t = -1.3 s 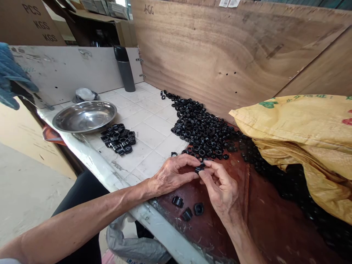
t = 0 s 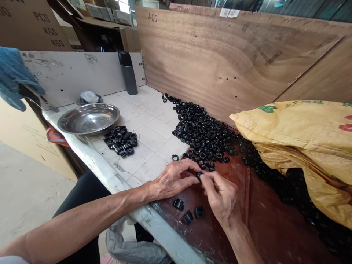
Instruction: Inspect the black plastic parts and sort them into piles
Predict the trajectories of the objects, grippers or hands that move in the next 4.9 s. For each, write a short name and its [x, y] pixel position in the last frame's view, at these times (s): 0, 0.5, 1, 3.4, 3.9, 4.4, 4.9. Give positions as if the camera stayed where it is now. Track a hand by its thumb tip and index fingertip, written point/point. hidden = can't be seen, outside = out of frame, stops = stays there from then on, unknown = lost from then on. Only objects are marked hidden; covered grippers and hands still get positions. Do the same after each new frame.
black plastic cap: [200, 175] [199, 171] [200, 172] hidden [176, 201] stops
black plastic cap: hidden hidden hidden hidden [210, 174] [202, 174] [194, 171]
left hand: [200, 179]/[202, 173] [198, 174]/[199, 168] [199, 176]/[200, 169] [181, 167]/[183, 161] [175, 166]/[178, 158] [183, 166]/[185, 166] [185, 173]/[189, 168]
right hand: [205, 176]/[202, 182] [202, 176]/[200, 178] [204, 177]/[203, 170] [205, 172]/[206, 163] [211, 176]/[214, 180] [199, 176]/[196, 172] [197, 175]/[194, 169]

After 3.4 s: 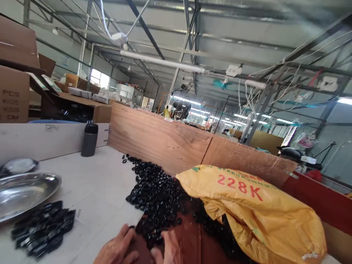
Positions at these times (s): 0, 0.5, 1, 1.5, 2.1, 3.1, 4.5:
black plastic cap: hidden [163, 243] [154, 246] [145, 245] [148, 243] [146, 243] [145, 244]
left hand: [132, 247]/[135, 236] [124, 246]/[129, 232] [133, 243]/[136, 241] [135, 253]/[140, 243] [147, 254]/[147, 242] [145, 251]/[146, 240] [145, 249]/[145, 240]
right hand: [157, 242]/[159, 229] [164, 246]/[166, 250] [151, 250]/[149, 245] [148, 249]/[146, 242] [150, 241]/[151, 234] [150, 245]/[152, 234] [150, 248]/[150, 241]

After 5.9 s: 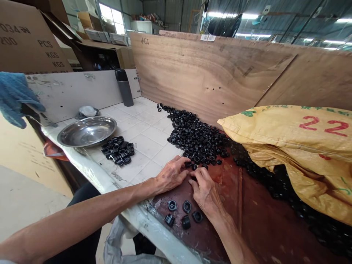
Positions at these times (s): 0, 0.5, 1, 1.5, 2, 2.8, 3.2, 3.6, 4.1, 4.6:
black plastic cap: hidden [197, 171] [194, 169] [195, 171] [195, 172] [195, 171] [194, 171] [194, 172] [194, 172] [189, 182]
left hand: [187, 171]/[191, 162] [187, 167]/[188, 166] [190, 169]/[193, 163] [195, 175]/[197, 168] [195, 175]/[197, 169] [196, 175]/[196, 169] [195, 173]/[195, 167] [195, 175]/[196, 169] [196, 178]/[196, 171] [192, 185]/[192, 179]
right hand: [193, 180]/[190, 178] [197, 175]/[195, 171] [199, 173]/[199, 168] [199, 174]/[202, 166] [199, 176]/[196, 175] [199, 175]/[197, 170] [196, 176]/[197, 182] [197, 176]/[197, 172] [196, 174]/[196, 174] [193, 176]/[192, 180]

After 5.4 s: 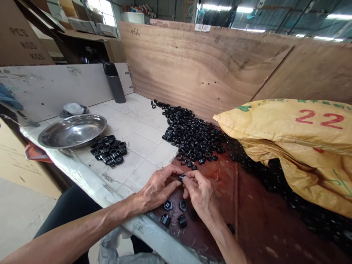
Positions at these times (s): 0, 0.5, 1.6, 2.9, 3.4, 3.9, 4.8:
black plastic cap: [181, 177] hidden [169, 202] stops
left hand: [179, 179]/[183, 173] [184, 192]/[181, 193] unknown
right hand: [184, 175]/[184, 178] [192, 175]/[196, 180] [192, 171]/[192, 172] [192, 170]/[194, 168] [194, 171]/[194, 168] [194, 172]/[192, 173] [190, 174]/[192, 176]

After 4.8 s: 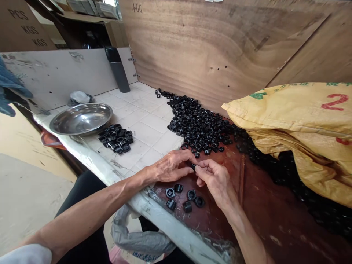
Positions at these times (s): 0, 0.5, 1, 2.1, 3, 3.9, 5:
black plastic cap: [194, 166] hidden hidden [185, 186] stops
left hand: [192, 169]/[198, 164] [199, 205]/[209, 199] [198, 178]/[188, 180] [193, 158]/[191, 151] [193, 159]/[194, 152] [193, 157]/[191, 151] [193, 155]/[192, 151]
right hand: [197, 165]/[199, 167] [231, 209]/[236, 205] [200, 165]/[198, 165] [197, 155]/[194, 151] [198, 153]/[197, 165] [197, 152]/[196, 161] [193, 153]/[193, 157]

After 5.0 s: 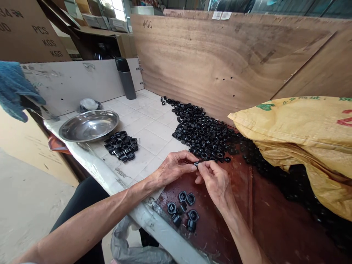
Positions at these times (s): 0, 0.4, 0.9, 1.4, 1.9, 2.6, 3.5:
left hand: [200, 167]/[199, 162] [198, 172]/[201, 168] [198, 218]/[202, 194] [153, 161]/[158, 161] [181, 161]/[175, 142] [193, 159]/[183, 133] [193, 155]/[181, 133]
right hand: [199, 164]/[199, 167] [199, 165]/[199, 172] [210, 162]/[211, 170] [227, 159]/[227, 165] [241, 163]/[245, 161] [249, 165]/[260, 164] outside

